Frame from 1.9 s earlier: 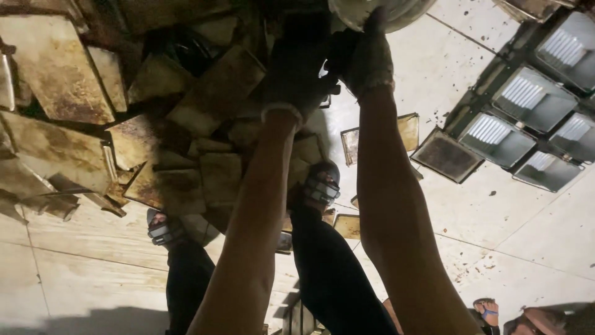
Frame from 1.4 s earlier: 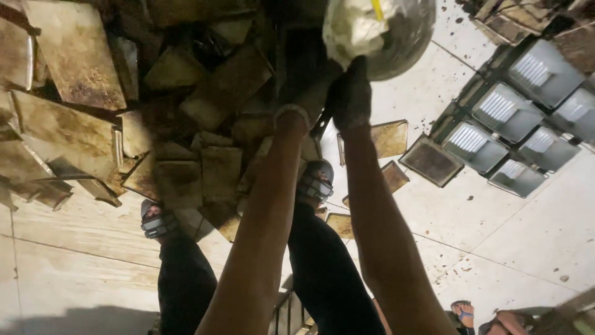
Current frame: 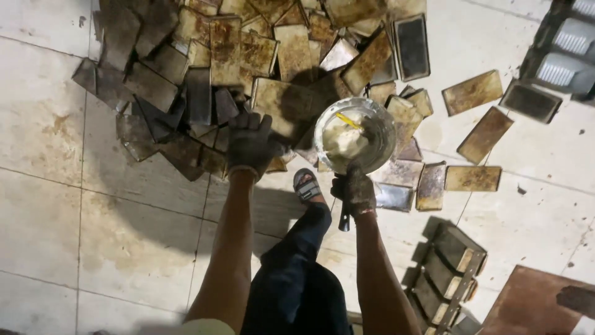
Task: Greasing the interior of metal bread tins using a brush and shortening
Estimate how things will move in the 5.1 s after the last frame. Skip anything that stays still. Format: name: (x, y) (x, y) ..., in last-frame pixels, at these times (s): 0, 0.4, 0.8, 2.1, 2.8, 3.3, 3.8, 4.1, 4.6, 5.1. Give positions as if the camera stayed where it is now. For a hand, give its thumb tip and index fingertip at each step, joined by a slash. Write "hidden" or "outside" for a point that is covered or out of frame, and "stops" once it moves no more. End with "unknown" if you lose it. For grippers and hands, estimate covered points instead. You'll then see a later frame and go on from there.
metal saucepan of shortening: (354, 136) (354, 112) (332, 135) (306, 154) stops
yellow-handled brush: (348, 121) (350, 102) (329, 123) hidden (320, 151) (332, 143) (310, 135) (282, 130) (209, 135) (244, 124)
rectangular metal bread tin lid: hidden hidden (221, 101) (221, 101) (181, 57) (186, 55) (191, 77) (214, 94) (235, 112) (235, 117)
left hand: (282, 141)/(268, 121) (274, 125)/(263, 94) (269, 124)/(265, 92) (241, 103)/(240, 66) (241, 74)/(222, 50) (195, 69)/(185, 32) (141, 72)/(158, 70) (168, 87)/(184, 84) (186, 116)/(199, 111) (183, 116)/(203, 115)
right hand: (356, 162)/(339, 170) (347, 147)/(333, 154) (333, 159)/(320, 164) (302, 144)/(314, 134) (321, 155)/(332, 146) (317, 156)/(334, 148) (291, 148)/(324, 136) (274, 142)/(293, 128) (212, 134)/(221, 121) (228, 137)/(236, 129)

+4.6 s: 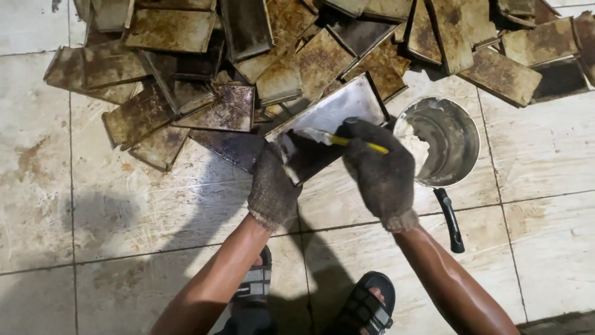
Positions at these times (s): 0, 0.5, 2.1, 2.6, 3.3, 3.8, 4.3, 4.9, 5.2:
yellow-handled brush: (337, 140) (381, 106) (330, 162) (331, 151) (332, 180) (455, 142) (456, 139) stops
rectangular metal bread tin lid: (325, 128) (330, 132) (325, 125) (325, 128) (316, 154) (314, 206) stops
rectangular metal bread tin lid: (279, 79) (279, 79) (279, 79) (279, 79) (279, 79) (279, 79) (279, 79) (272, 86) (272, 98)
left hand: (280, 146)/(293, 135) (280, 144)/(303, 134) (304, 166)/(300, 147) (277, 145)/(295, 141) (282, 166)/(286, 167) (290, 187)/(260, 163) (310, 106)/(279, 57) (296, 103)/(282, 57) (290, 103)/(289, 69)
right hand: (343, 135)/(348, 115) (358, 137)/(373, 116) (326, 174)/(326, 165) (322, 171)/(325, 169) (328, 200)/(331, 191) (459, 153)/(454, 141) (416, 133)/(415, 116) (425, 136)/(418, 138) (459, 135)/(455, 122)

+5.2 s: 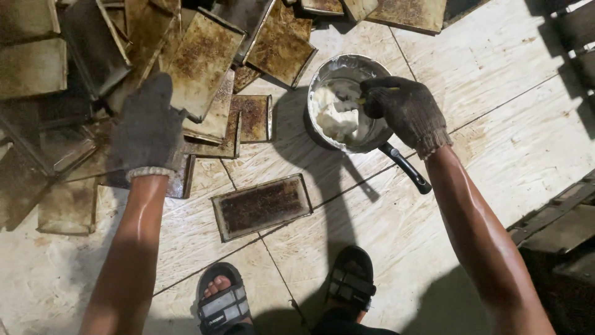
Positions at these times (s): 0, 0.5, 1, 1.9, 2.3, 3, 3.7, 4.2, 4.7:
yellow-handled brush: (364, 99) (362, 101) (353, 95) (101, 142) (133, 129) (124, 180) (166, 105) (183, 103) (212, 112)
rectangular metal bread tin lid: (153, 116) (152, 136) (146, 165) (90, 207) (123, 200) (98, 177) (122, 115) (108, 123) (201, 105)
left hand: (182, 114)/(162, 77) (184, 141)/(176, 99) (188, 161)/(181, 127) (128, 214)/(102, 186) (86, 203)/(101, 183) (75, 186)/(110, 166) (80, 113)/(106, 111) (77, 120)/(124, 91) (141, 119)/(169, 99)
right hand: (365, 100)/(359, 86) (358, 104)/(359, 91) (342, 93)/(345, 79) (118, 146)/(101, 124) (145, 144)/(131, 119) (151, 181)/(126, 170) (171, 119)/(166, 104) (194, 97)/(193, 80) (234, 112)/(219, 92)

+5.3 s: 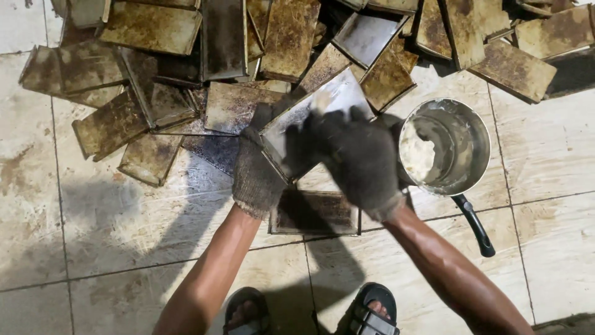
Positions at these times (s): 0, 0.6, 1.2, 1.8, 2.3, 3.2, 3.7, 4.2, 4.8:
yellow-handled brush: (325, 112) (296, 127) (293, 156) (366, 142) (358, 141) (279, 200) (273, 234) (289, 180) (360, 153)
rectangular metal bread tin lid: (316, 124) (299, 111) (296, 116) (290, 207) (294, 214) stops
rectangular metal bread tin lid: (245, 108) (245, 108) (245, 108) (245, 108) (245, 101) (281, 157) (276, 161) (275, 161) (291, 187)
left hand: (248, 134)/(264, 125) (240, 144)/(254, 135) (243, 138)/(259, 128) (259, 167)/(237, 149) (273, 130)/(268, 99) (253, 129)/(265, 127) (270, 125)/(267, 128) (267, 126)/(266, 128) (304, 169)/(296, 155)
right hand: (309, 140)/(318, 121) (300, 156)/(301, 143) (291, 178)/(287, 155) (361, 142)/(365, 128) (368, 141)/(368, 127) (291, 223)/(277, 207) (283, 245)/(264, 226) (290, 210)/(294, 204) (353, 162)/(351, 144)

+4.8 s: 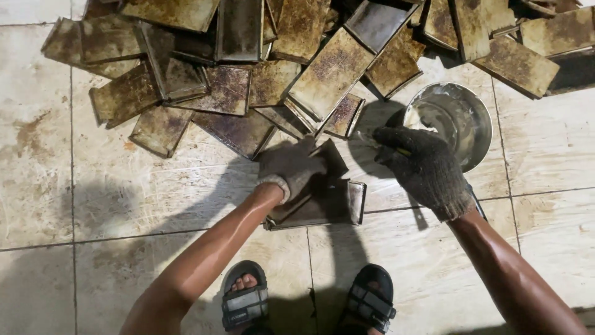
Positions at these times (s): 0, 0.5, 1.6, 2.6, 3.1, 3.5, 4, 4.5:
yellow-handled brush: (383, 146) (382, 130) (277, 171) (369, 100) (327, 155) (385, 119) stops
rectangular metal bread tin lid: (305, 179) (294, 172) stops
rectangular metal bread tin lid: (330, 73) (329, 60) (311, 102) (303, 125) (303, 134) (302, 185) stops
left hand: (321, 161)/(312, 147) (321, 113)/(314, 65) (264, 136)/(280, 120) (262, 148)/(271, 124) (262, 145)/(273, 120) (276, 177)/(273, 178) (294, 117)/(298, 75) (317, 100)/(306, 76)
right hand: (375, 154)/(374, 137) (388, 142)/(386, 123) (290, 201)/(284, 180) (349, 135)/(351, 119) (331, 172)/(320, 155) (383, 129)/(387, 110) (388, 124)/(387, 108) (394, 130)/(390, 113)

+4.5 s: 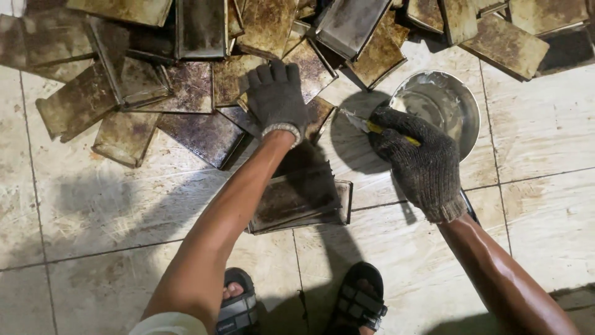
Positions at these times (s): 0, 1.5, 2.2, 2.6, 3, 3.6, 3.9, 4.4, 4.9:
yellow-handled brush: (374, 128) (317, 99) (334, 111) (276, 228) (368, 126) (417, 135) (405, 138) (431, 127) (441, 116)
rectangular metal bread tin lid: (293, 82) (268, 164) (265, 165) (268, 155) (281, 192) (281, 215) stops
rectangular metal bread tin lid: (314, 115) (314, 115) (314, 115) (314, 115) (314, 115) (314, 115) (314, 115) (313, 101) (348, 89)
left hand: (302, 98)/(288, 72) (245, 115)/(262, 123) (244, 142)/(254, 132) (248, 147)/(257, 141) (286, 190)/(285, 174) (249, 116)/(244, 62) (245, 84)/(253, 57) (325, 134)/(328, 98) (317, 113)/(323, 83)
right hand: (383, 138)/(379, 118) (315, 156)/(308, 135) (322, 159)/(330, 146) (288, 241)/(287, 227) (365, 139)/(369, 117) (422, 141)/(422, 137) (407, 145)/(404, 138) (439, 134)/(433, 130) (455, 118)/(445, 114)

